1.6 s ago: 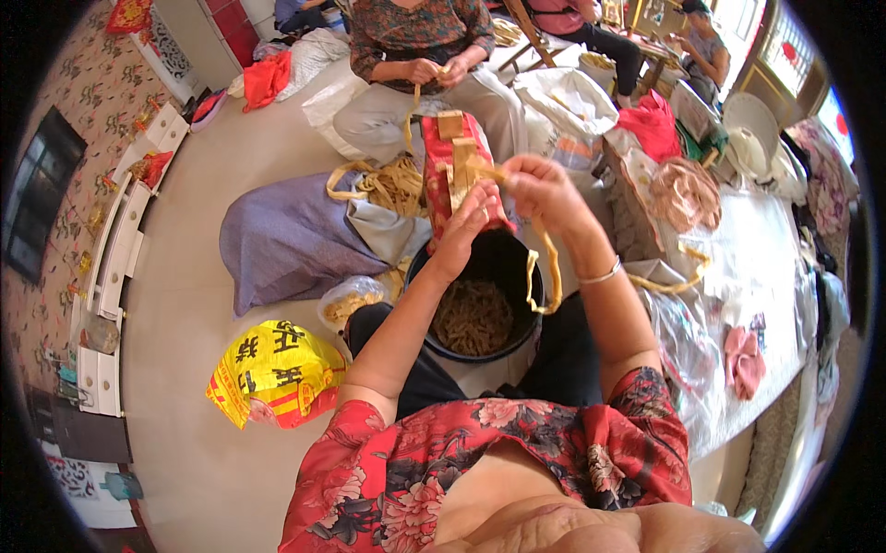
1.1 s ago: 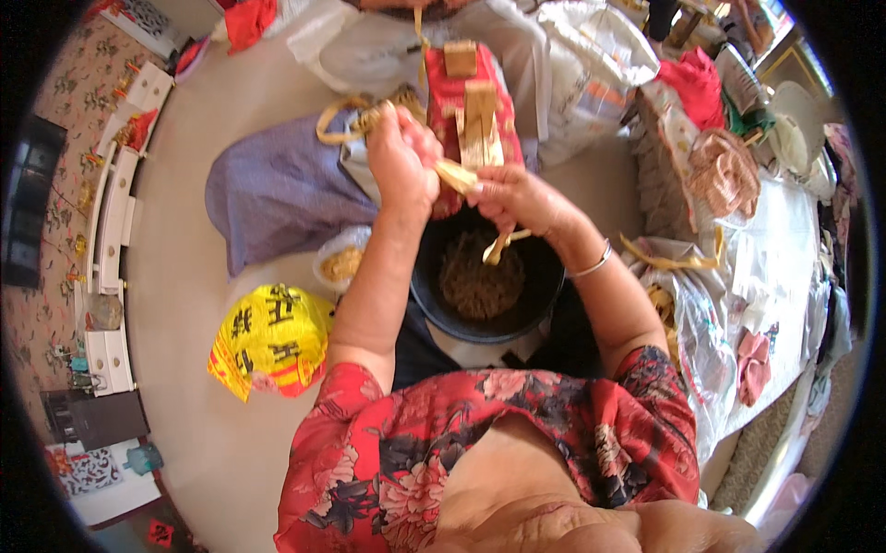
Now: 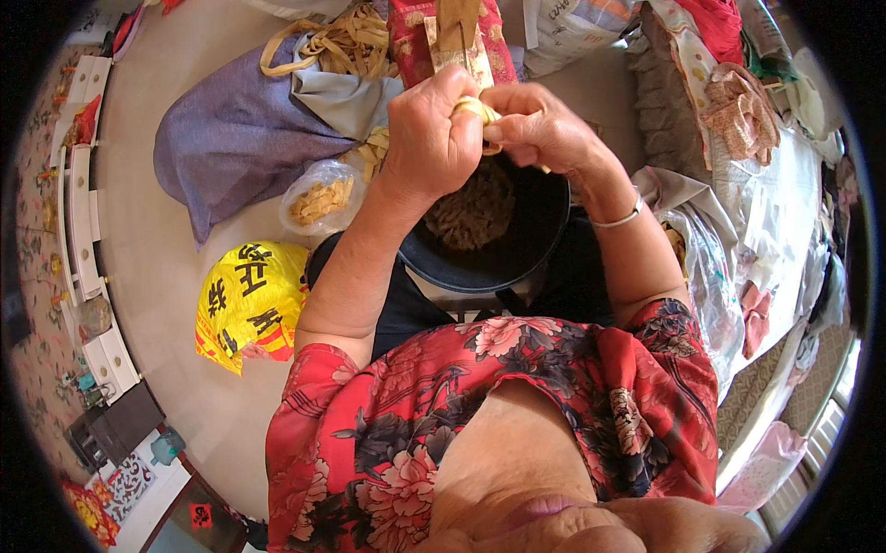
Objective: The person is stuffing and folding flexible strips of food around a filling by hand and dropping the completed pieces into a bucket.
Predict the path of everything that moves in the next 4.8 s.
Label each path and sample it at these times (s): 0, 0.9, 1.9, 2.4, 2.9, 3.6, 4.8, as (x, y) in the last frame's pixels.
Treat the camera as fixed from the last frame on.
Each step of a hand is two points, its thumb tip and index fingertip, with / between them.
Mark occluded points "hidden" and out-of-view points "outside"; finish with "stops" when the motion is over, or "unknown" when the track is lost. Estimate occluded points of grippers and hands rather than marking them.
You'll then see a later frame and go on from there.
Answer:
long yellow tofu skin strip: (478, 111) (494, 118) (484, 126) (480, 68) (472, 58) (465, 95) (486, 95)
left hand: (464, 100)/(470, 105) (485, 114)/(466, 138) (490, 142)/(487, 116) (461, 81)/(450, 76) (448, 78)/(433, 85) (437, 73)/(445, 43) (492, 103)/(474, 94)
right hand: (487, 128)/(480, 130) (511, 109)/(494, 101) (495, 124)/(499, 125) (505, 63)/(508, 61) (483, 47)/(488, 49) (485, 111)/(458, 98) (506, 91)/(492, 90)

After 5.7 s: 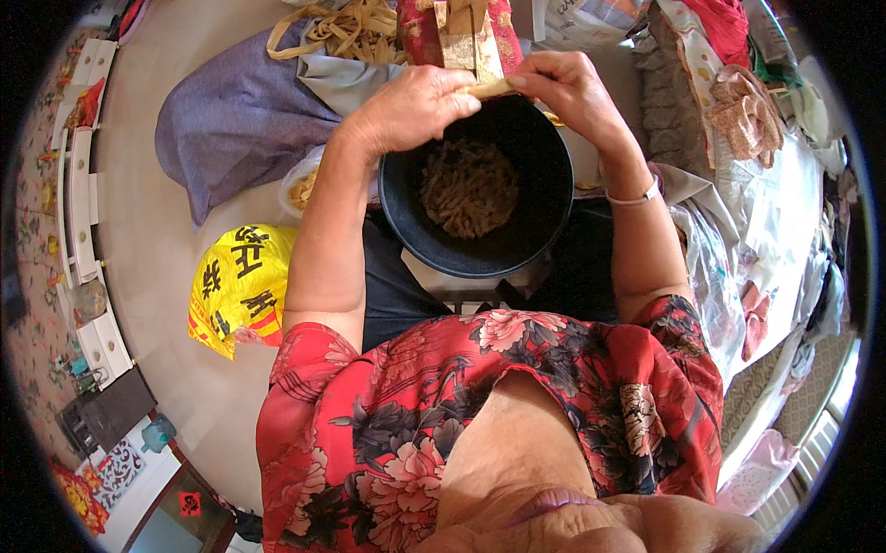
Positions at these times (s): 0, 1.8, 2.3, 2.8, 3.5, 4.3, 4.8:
long yellow tofu skin strip: (491, 87) (492, 103) (475, 106) (480, 76) (487, 78) (440, 33) (466, 66)
left hand: (475, 100)/(464, 100) (457, 79)/(464, 77) (453, 79)/(451, 80) (488, 98)/(463, 110) (472, 87)/(458, 84) (450, 24)/(484, 52) (473, 64)/(493, 23)
right hand: (514, 76)/(517, 77) (492, 81)/(500, 103) (492, 106)/(474, 100) (505, 84)/(488, 84) (502, 67)/(501, 74) (472, 49)/(459, 70) (467, 91)/(466, 70)

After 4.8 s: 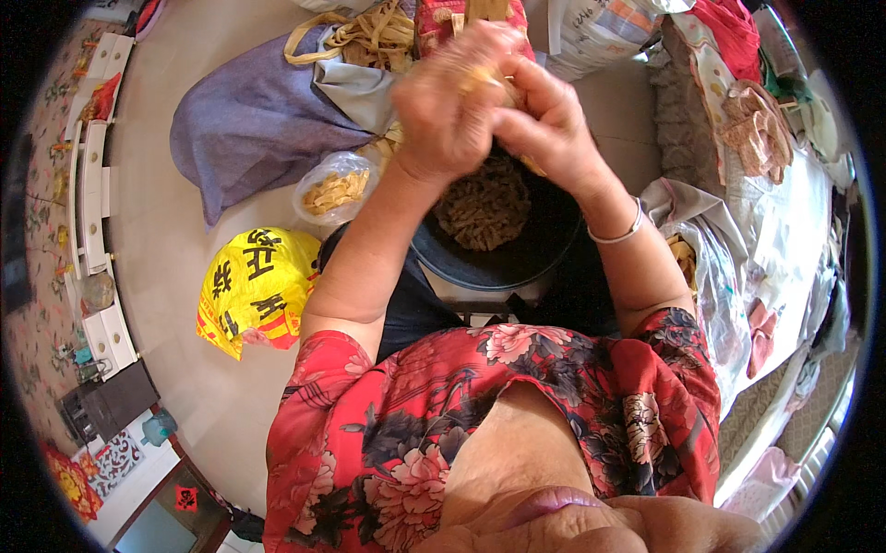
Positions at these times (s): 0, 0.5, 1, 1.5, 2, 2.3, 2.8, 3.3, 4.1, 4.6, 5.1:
long yellow tofu skin strip: (485, 80) (517, 116) (512, 95) (509, 92) (508, 111) (502, 69) (483, 64) (445, 78) (498, 109) (517, 99) (510, 92)
left hand: (492, 80)/(512, 38) (495, 93)/(498, 89) (490, 90)/(478, 86) (458, 82)/(439, 115) (503, 126)/(487, 117) (483, 78)/(472, 80) (507, 81)/(491, 74) (297, 30)/(363, 22) (477, 94)/(487, 96) (495, 85)/(486, 87) (467, 84)/(445, 124)
right hand: (485, 105)/(484, 84) (521, 90)/(531, 111) (542, 99)/(527, 91) (545, 93)/(533, 93) (517, 114)/(521, 121) (525, 65)/(528, 67) (496, 57)/(496, 83) (495, 82)/(474, 107) (503, 107)/(515, 119) (548, 99)/(529, 96) (552, 88)/(542, 94)

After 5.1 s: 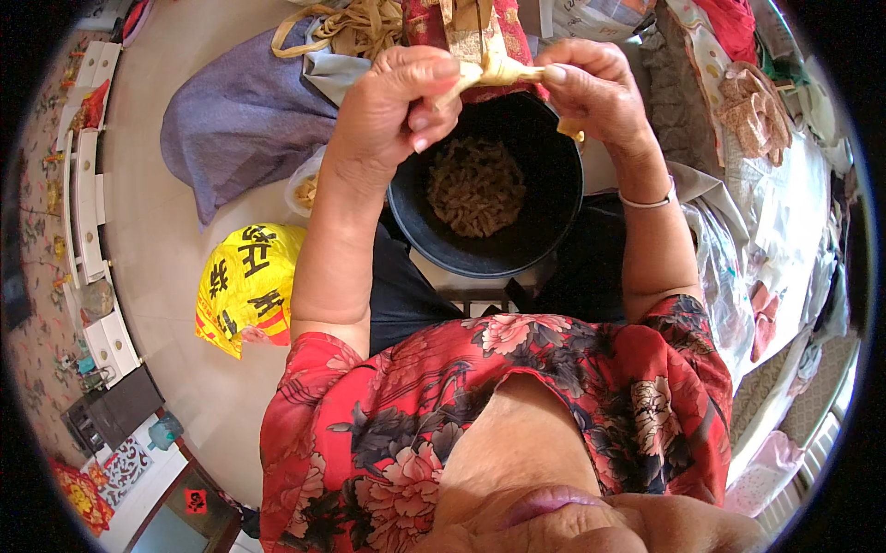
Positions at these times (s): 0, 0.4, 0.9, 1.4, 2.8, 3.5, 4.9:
long yellow tofu skin strip: (501, 72) (500, 104) (481, 46) (454, 46) (481, 96) (491, 75) (476, 36)
left hand: (456, 65)/(434, 107) (496, 119)/(483, 109) (467, 52)/(458, 44) (443, 26)/(485, 41) (465, 70)/(463, 77) (447, 69)/(421, 100) (487, 40)/(492, 50)
right hand: (545, 68)/(535, 74) (509, 99)/(509, 105) (494, 43)/(504, 45) (477, 50)/(473, 81) (494, 89)/(488, 87) (536, 69)/(527, 79) (481, 36)/(477, 65)

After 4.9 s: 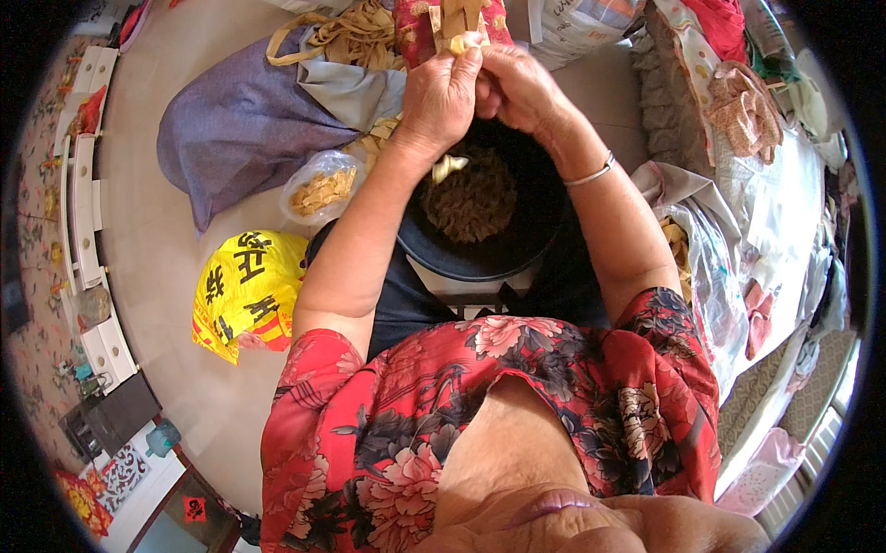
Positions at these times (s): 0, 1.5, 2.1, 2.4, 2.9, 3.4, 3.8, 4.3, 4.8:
long yellow tofu skin strip: (464, 44) (475, 95) (478, 81) (482, 96) (478, 112) (478, 70) (467, 48) (460, 61) (425, 70)
left hand: (474, 48)/(480, 58) (447, 75)/(457, 80) (481, 96)/(466, 105) (440, 91)/(427, 128) (467, 127)/(466, 98) (461, 77)/(451, 68) (450, 55)/(443, 47) (485, 59)/(499, 63) (323, 25)/(368, 16)
right hand: (469, 45)/(465, 73) (475, 89)/(476, 96) (499, 83)/(488, 82) (528, 91)/(521, 100) (498, 110)/(498, 109) (509, 69)/(513, 68) (491, 47)/(496, 49) (473, 60)/(469, 87) (479, 82)/(456, 86)

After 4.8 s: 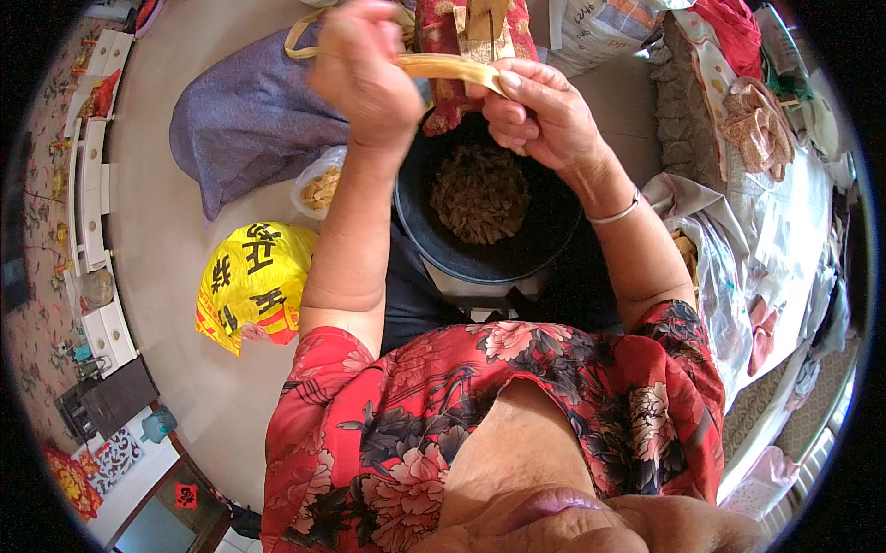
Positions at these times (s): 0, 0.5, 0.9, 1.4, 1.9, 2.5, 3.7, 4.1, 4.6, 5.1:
long yellow tofu skin strip: (450, 68) (492, 69) (492, 91) (504, 84) (509, 87) (493, 36) (488, 63) (501, 88) (509, 106) (517, 95)
left hand: (350, 16)/(394, 11) (464, 77)/(473, 64) (471, 77)/(478, 85) (497, 93)/(486, 86) (472, 87)/(459, 118) (475, 44)/(466, 38) (499, 64)/(509, 33) (475, 73)/(483, 66) (487, 90)/(492, 87) (517, 103)/(497, 85)
right hand: (503, 83)/(479, 86) (506, 64)/(493, 86) (501, 95)/(494, 87) (527, 81)/(512, 77) (562, 86)/(559, 94) (519, 36)/(522, 32) (486, 85)/(486, 81) (507, 75)/(522, 99) (518, 95)/(505, 96) (547, 94)/(521, 90)

